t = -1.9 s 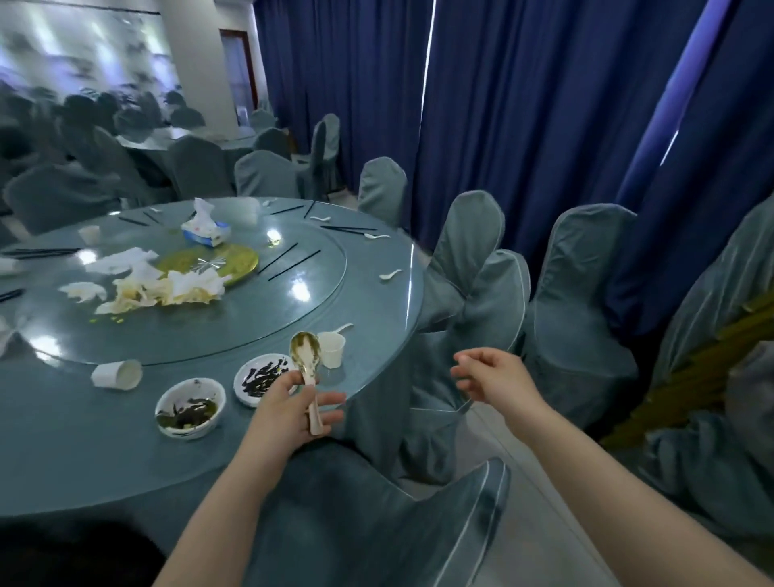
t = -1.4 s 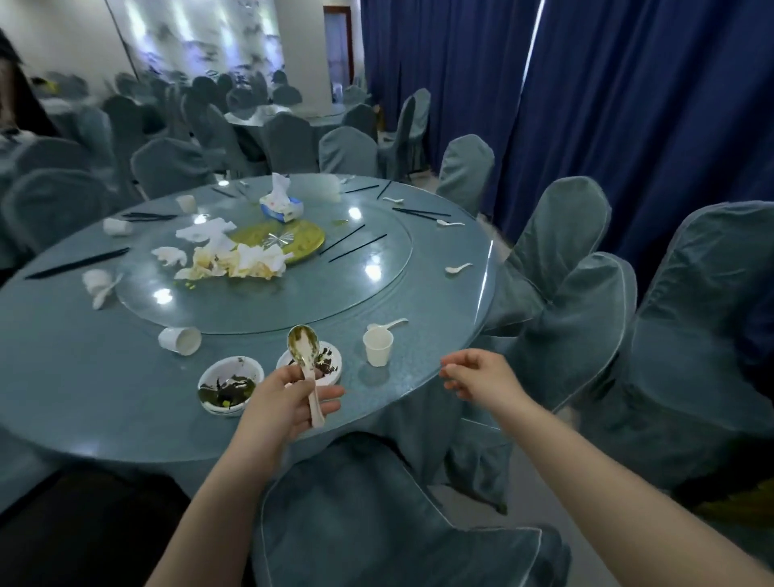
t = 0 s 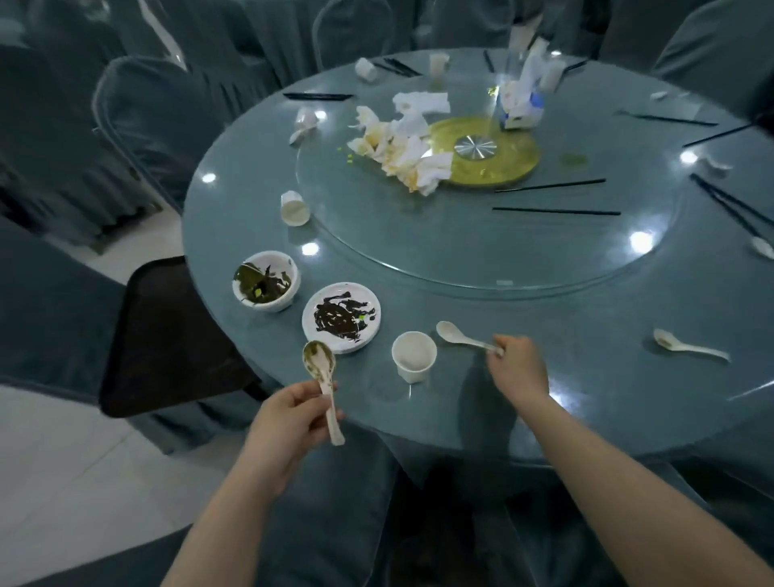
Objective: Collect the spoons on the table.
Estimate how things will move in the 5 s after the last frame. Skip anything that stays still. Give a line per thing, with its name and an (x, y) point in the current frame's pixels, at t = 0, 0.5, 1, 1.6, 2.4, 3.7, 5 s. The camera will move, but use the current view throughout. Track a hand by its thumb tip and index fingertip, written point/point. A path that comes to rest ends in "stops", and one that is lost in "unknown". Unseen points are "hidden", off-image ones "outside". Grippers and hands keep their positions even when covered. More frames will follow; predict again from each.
stack of white soup spoons: (325, 385) (326, 430) (413, 527) (657, 434) (670, 355) outside outside
white soup spoon: (466, 339) (462, 349) (437, 528) (716, 459) hidden hidden hidden
white soup spoon: (687, 346) (687, 346) (687, 346) (687, 346) (687, 346) outside hidden
left hand: (330, 399)/(339, 390) (329, 446)/(341, 437) (426, 548)/(435, 549) (662, 458)/(674, 454) (686, 366)/(691, 361) outside outside
right hand: (494, 351)/(490, 344) (475, 383)/(474, 384) (475, 573)/(463, 549) (727, 494)/(700, 475) (719, 382)/(714, 374) outside outside

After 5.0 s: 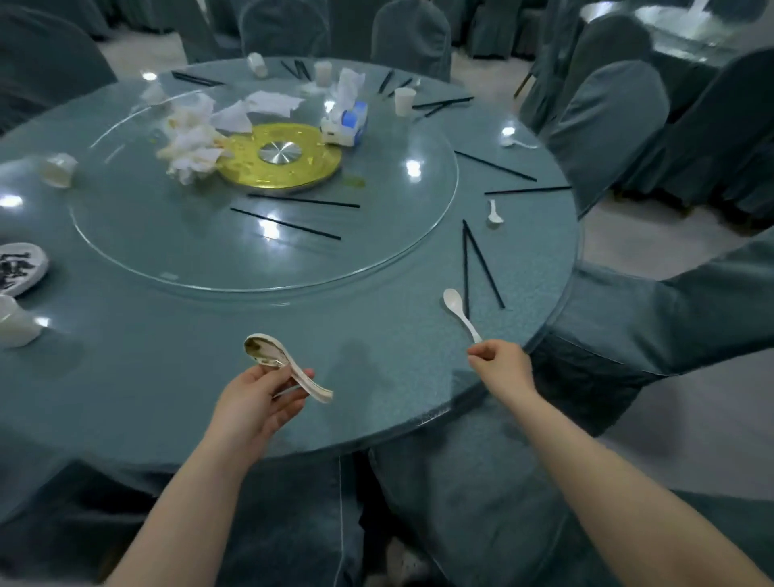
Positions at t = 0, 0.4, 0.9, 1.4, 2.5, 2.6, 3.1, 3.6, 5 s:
stack of white soup spoons: (287, 364) (301, 382) (365, 388) (473, 392) (659, 293) (666, 275) (713, 216) (671, 196) (513, 268)
white soup spoon: (461, 313) (451, 312) (378, 358) hidden hidden hidden hidden hidden hidden
white soup spoon: (493, 214) (493, 214) (493, 214) (493, 214) (493, 214) (493, 214) (493, 214) (493, 214) (519, 230)
left hand: (289, 364)/(297, 364) (303, 384)/(311, 381) (372, 391)/(378, 389) (472, 392)/(480, 395) (660, 295)/(669, 291) (669, 276)/(674, 273) (713, 216)/(717, 211) (669, 197)/(675, 191) (515, 271)/(513, 264)
right hand: (472, 359)/(468, 355) (466, 337)/(472, 340) (422, 396)/(414, 390) (524, 427)/(499, 412) (752, 296)/(732, 293) (756, 269)/(748, 267) outside/(773, 196) (690, 178)/(682, 178) (524, 218)/(521, 223)

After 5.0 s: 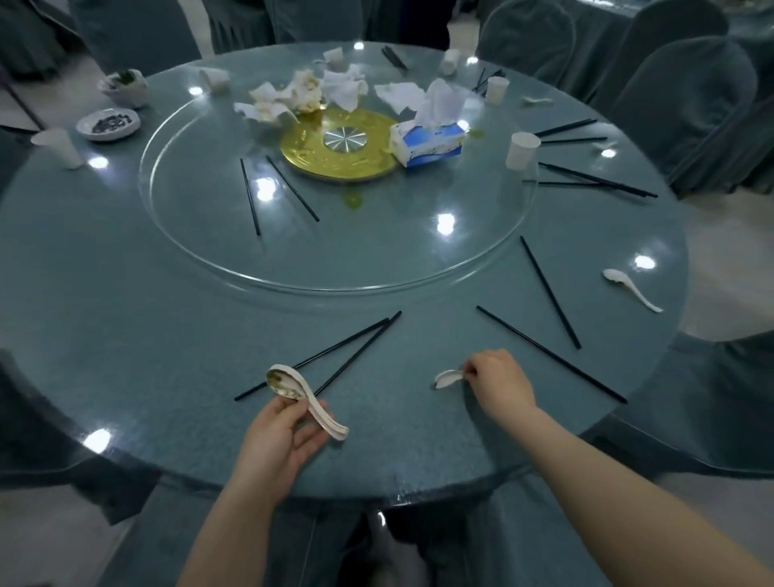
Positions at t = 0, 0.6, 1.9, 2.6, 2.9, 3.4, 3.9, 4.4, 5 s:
stack of white soup spoons: (305, 397) outside outside outside outside outside outside outside outside
white soup spoon: (449, 378) outside hidden hidden hidden hidden hidden hidden hidden
white soup spoon: (630, 287) (630, 287) (630, 287) (630, 287) (630, 287) (630, 287) (630, 287) (629, 301) outside
left hand: (304, 401)/(312, 393) outside outside outside outside outside outside outside outside
right hand: (469, 370)/(467, 373) outside unknown

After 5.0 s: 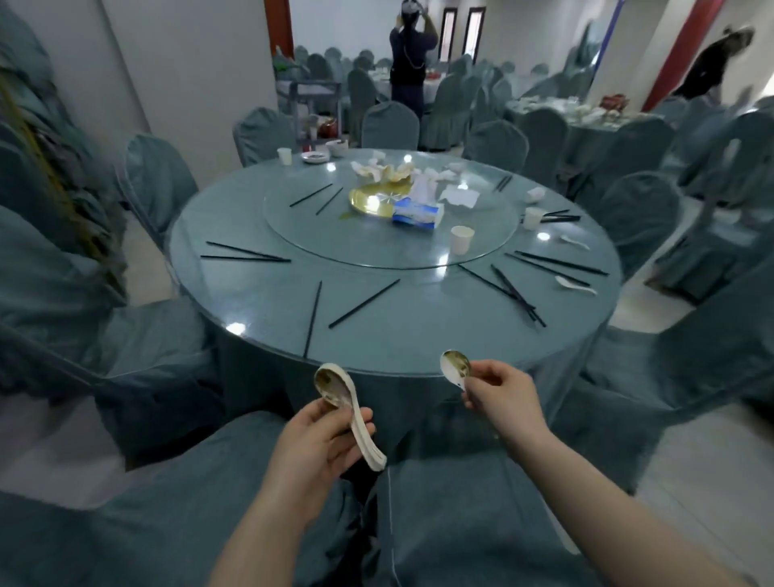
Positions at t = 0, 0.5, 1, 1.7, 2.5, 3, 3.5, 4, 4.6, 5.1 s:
stack of white soup spoons: (350, 410) (699, 451) outside (770, 311) (583, 282) (551, 278) (549, 257) (550, 257) (588, 236) (676, 230)
white soup spoon: (574, 284) (574, 284) (574, 284) (574, 284) (573, 286) (549, 293) (565, 247) (550, 252) (589, 229) (676, 226)
left hand: (351, 409)/(357, 403) (692, 457)/(706, 452) outside (771, 313)/outside (583, 281)/(582, 277) (550, 277)/(550, 274) (551, 254)/(544, 255) (549, 256)/(549, 254) (586, 234)/(588, 233) (675, 226)/(675, 229)
right hand: (469, 387)/(460, 372) (713, 452)/(703, 415) outside outside (626, 287)/(616, 286) (586, 288)/(584, 289) (593, 243)/(592, 244) (579, 247)/(578, 249) (626, 225)/(630, 223) (729, 224)/(732, 224)

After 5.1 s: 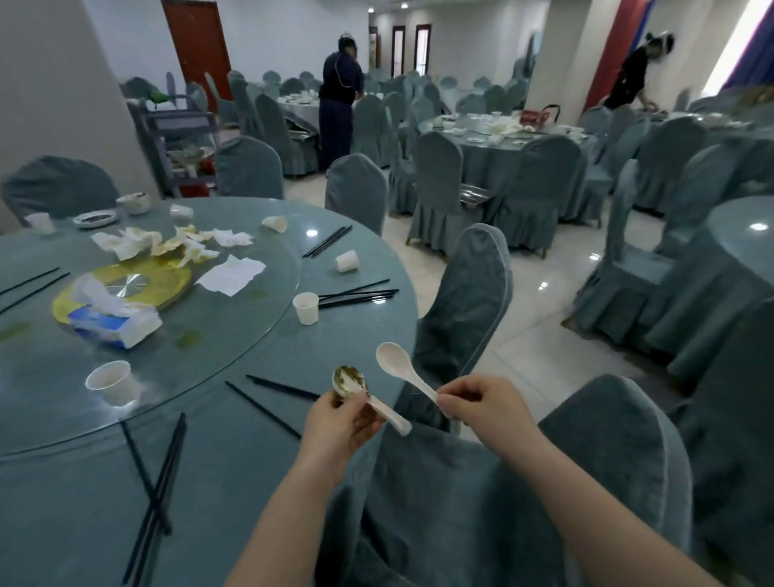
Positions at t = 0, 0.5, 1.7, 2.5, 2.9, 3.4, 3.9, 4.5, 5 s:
stack of white soup spoons: (368, 398) (657, 393) (671, 263) (516, 177) (452, 156) (389, 139) (341, 136) (301, 149) (308, 177)
white soup spoon: (403, 369) (679, 382) hidden hidden hidden hidden hidden hidden hidden
left hand: (364, 392)/(368, 394) (650, 388)/(645, 390) (667, 264)/(669, 261) (508, 183)/(507, 181) (450, 156)/(450, 156) (384, 143)/(383, 142) (340, 140)/(337, 139) (305, 153)/(302, 153) (316, 178)/(313, 177)
right hand: (436, 398)/(434, 401) (695, 409)/(695, 412) (699, 271)/(701, 271) (531, 172)/(529, 170) (460, 154)/(452, 154) (397, 138)/(394, 138) (345, 133)/(343, 131) (300, 146)/(295, 143) (283, 190)/(283, 190)

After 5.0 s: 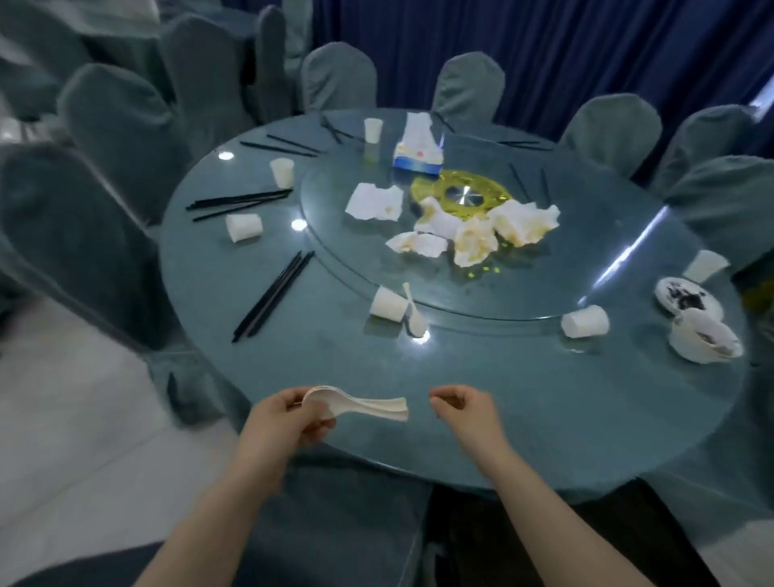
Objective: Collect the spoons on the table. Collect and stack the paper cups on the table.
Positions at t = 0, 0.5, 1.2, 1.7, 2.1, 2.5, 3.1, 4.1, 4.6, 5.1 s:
stack of white soup spoons: (353, 404) (287, 428) (328, 464) (304, 524) (299, 537) (313, 532) (486, 442) (648, 335) (657, 338) (657, 338)
white soup spoon: (414, 312) (410, 304) (426, 380) (331, 479) (330, 479) hidden hidden hidden hidden hidden
white paper cup: (585, 322) (585, 322) (585, 322) (585, 322) (585, 322) (585, 322) (585, 322) (585, 322) (585, 322) (531, 352)
left hand: (323, 406)/(331, 397) (251, 444)/(256, 437) (293, 459)/(299, 459) (309, 490)/(319, 489) (299, 493)/(317, 502) (332, 510)/(336, 509) (462, 437)/(470, 438) (528, 423)/(494, 355) (529, 422)/(497, 354) (431, 374)/(427, 325)
right hand: (433, 403)/(429, 400) (405, 321)/(415, 325) (426, 375)/(429, 373) (336, 474)/(331, 470) (331, 480)/(331, 488) (328, 493)/(331, 497) (506, 451)/(490, 448) (656, 353)/(650, 360) (590, 330)/(615, 322) (521, 359)/(538, 346)

